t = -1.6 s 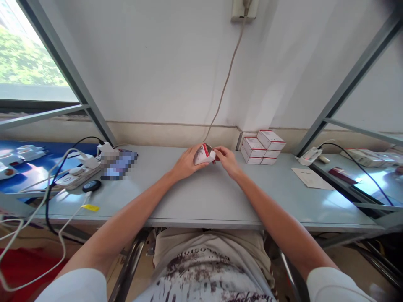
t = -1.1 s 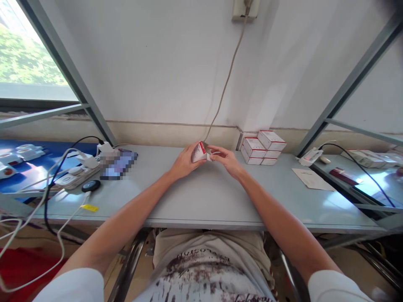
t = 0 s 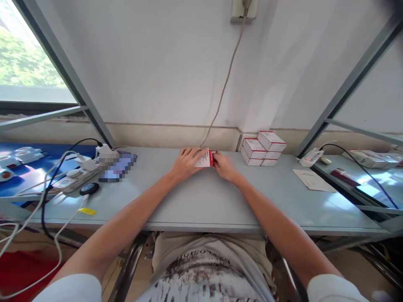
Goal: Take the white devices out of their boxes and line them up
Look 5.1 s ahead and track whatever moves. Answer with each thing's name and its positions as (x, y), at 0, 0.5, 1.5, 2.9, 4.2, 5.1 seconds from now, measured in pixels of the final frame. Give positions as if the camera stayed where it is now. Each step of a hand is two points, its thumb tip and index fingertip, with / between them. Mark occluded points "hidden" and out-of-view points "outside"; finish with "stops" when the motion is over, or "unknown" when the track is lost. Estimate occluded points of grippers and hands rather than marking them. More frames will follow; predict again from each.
white and red carton: (203, 159) (201, 155) (176, 149) (170, 152) stops
cream-white device: (212, 158) (211, 153) (222, 160) (216, 155) stops
white and red carton: (271, 141) (271, 141) (271, 141) (271, 141) (272, 141) (258, 132)
left hand: (207, 165)/(208, 150) (204, 162)/(202, 144) (180, 151)/(171, 146) (196, 158)/(198, 152) (199, 165)/(198, 160) (199, 165)/(198, 160)
right hand: (212, 162)/(210, 163) (212, 156)/(214, 161) (229, 151)/(232, 154) (218, 160)/(218, 150) (255, 140)/(263, 129) (256, 138)/(272, 132)

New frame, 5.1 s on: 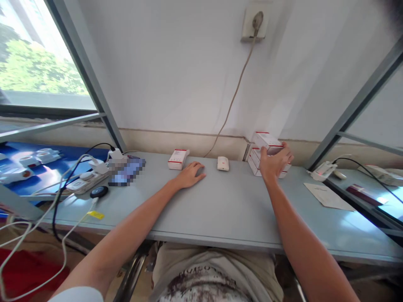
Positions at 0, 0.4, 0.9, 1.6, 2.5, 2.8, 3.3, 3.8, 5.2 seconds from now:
white and red carton: (267, 143) (210, 155) (209, 161) (212, 166) (212, 165) (210, 166) (208, 165) (202, 163) (204, 163)
white device: hidden hidden hidden hidden hidden hidden (219, 163) (216, 162) (227, 159)
left hand: (205, 173)/(205, 167) (205, 156)/(204, 160) (204, 159)/(204, 154) (210, 165)/(210, 158) (209, 172)/(211, 157) (208, 172)/(209, 156) (206, 171)/(207, 156) (205, 169)/(206, 154) (207, 168)/(202, 160)
right hand: (265, 148)/(281, 142) (211, 167)/(217, 152) (222, 159)/(228, 149) (224, 156)/(221, 159) (226, 156)/(222, 160) (226, 158)/(224, 159) (222, 163)/(217, 164) (219, 161)/(220, 173) (243, 152)/(241, 156)

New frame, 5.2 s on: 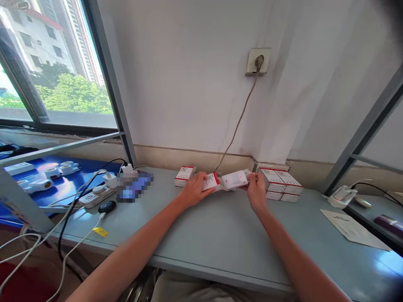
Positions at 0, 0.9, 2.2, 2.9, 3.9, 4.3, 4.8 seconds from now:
white and red carton: (210, 182) (204, 179) (196, 176) stops
white device: (234, 180) (240, 185) (234, 190) (234, 189) (219, 183) (220, 185) (216, 184)
clear plastic bag: (234, 180) (241, 186) (236, 190) (235, 189) (222, 183) stops
left hand: (214, 188)/(209, 179) (199, 193)/(205, 178) (186, 183)/(194, 174) (189, 185)/(194, 175) (220, 193)/(218, 177) (219, 195)/(221, 178) (216, 191)/(216, 176)
right hand: (251, 173)/(249, 177) (251, 176)/(250, 179) (244, 175)/(244, 180) (244, 175)/(244, 181) (231, 178)/(235, 179) (228, 180)/(229, 179) (232, 180)/(229, 182)

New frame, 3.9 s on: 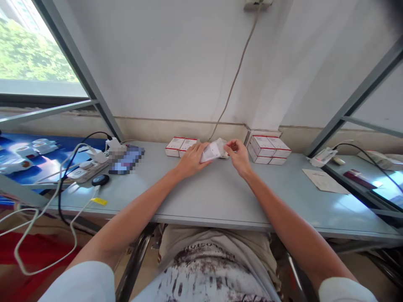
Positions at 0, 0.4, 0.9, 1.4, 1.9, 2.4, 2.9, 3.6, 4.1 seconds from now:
white device: (212, 151) (211, 153) (208, 152) (209, 156) (208, 152) (215, 148) (233, 138) (231, 145) (235, 161)
clear plastic bag: (214, 150) (214, 152) (213, 151) (212, 154) (211, 153) (212, 150) (209, 155) (205, 163) (188, 177)
left hand: (212, 160)/(211, 145) (211, 162)/(213, 147) (208, 159)/(208, 145) (207, 164)/(210, 150) (212, 161)/(210, 145) (211, 158)/(210, 144) (203, 162)/(205, 150) (204, 169)/(208, 161) (210, 163)/(208, 160)
right hand: (223, 146)/(227, 146) (220, 148)/(221, 147) (224, 147)/(221, 150) (219, 151)/(216, 151) (218, 151)/(224, 159) (226, 142)/(228, 152) (248, 133)/(247, 143) (243, 138)/(242, 140) (241, 150)/(241, 153)

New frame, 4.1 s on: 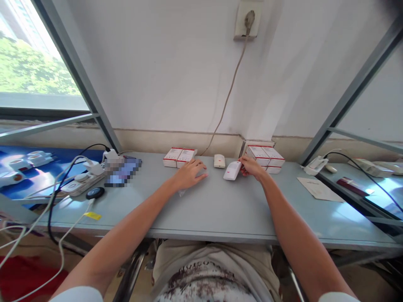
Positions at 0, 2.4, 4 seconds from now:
white device: (232, 170) (230, 162) (230, 162)
right hand: (237, 160)/(238, 163) (279, 197)/(278, 189) (238, 152)/(238, 158)

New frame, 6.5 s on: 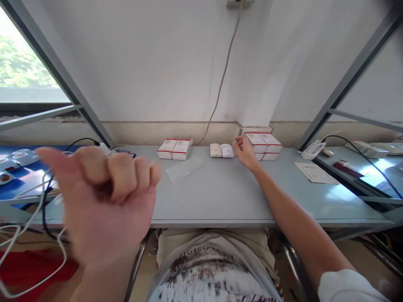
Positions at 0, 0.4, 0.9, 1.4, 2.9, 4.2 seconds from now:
white and red carton: (256, 143) (256, 143) (256, 143) (256, 143) (253, 140) (222, 139)
left hand: (76, 121)/(120, 177) (180, 128)/(178, 145) (191, 145)/(189, 152) (192, 146)/(190, 153) (196, 150)/(193, 156) (203, 153)/(203, 152)
right hand: (233, 143)/(235, 140) (234, 145)/(234, 142) (237, 140)/(245, 150) (241, 143)/(246, 150) (250, 142)/(259, 134) (225, 151)/(228, 134)

